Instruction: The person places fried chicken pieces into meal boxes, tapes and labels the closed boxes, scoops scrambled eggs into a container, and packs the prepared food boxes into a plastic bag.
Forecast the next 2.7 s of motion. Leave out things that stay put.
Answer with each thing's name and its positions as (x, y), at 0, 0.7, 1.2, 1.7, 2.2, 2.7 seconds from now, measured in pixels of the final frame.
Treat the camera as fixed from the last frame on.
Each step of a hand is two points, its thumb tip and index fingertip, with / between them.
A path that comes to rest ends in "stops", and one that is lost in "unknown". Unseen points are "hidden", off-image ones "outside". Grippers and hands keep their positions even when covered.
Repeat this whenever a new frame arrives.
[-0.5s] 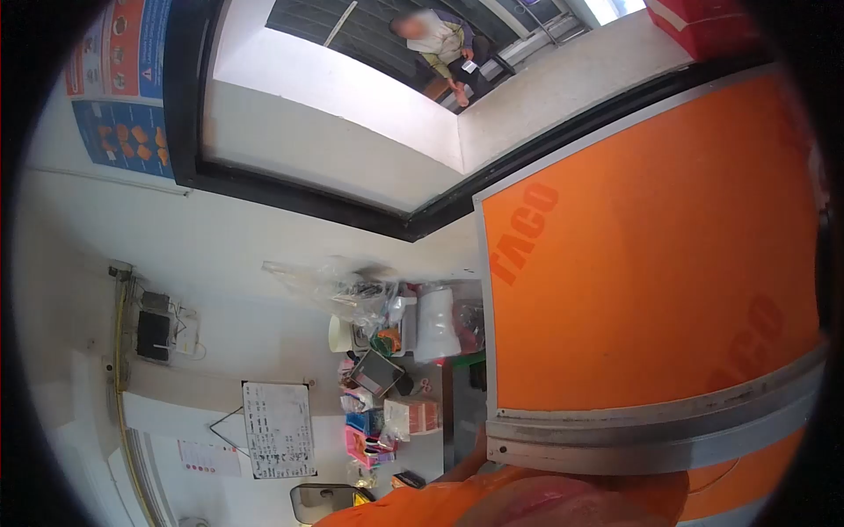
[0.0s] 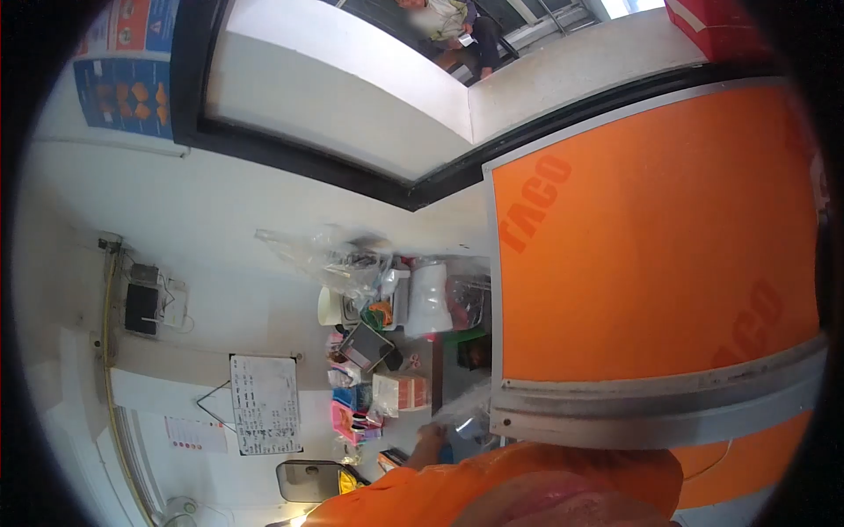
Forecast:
clear plastic bag: (467, 408) (470, 392) (406, 421) (359, 455) (362, 519) (365, 514)
orange meal box: hidden (393, 466) (393, 466) (393, 466) (393, 466) (361, 466)
left hand: (449, 424)/(443, 421) (434, 399)/(444, 407) (394, 430)/(391, 422) (371, 484)/(363, 478) outside/(357, 526) (353, 521)/(358, 513)
right hand: (510, 378)/(510, 378) (499, 355)/(502, 358) (426, 413)/(416, 397) (388, 463)/(385, 458) (376, 473)/(381, 465) (356, 487)/(337, 471)

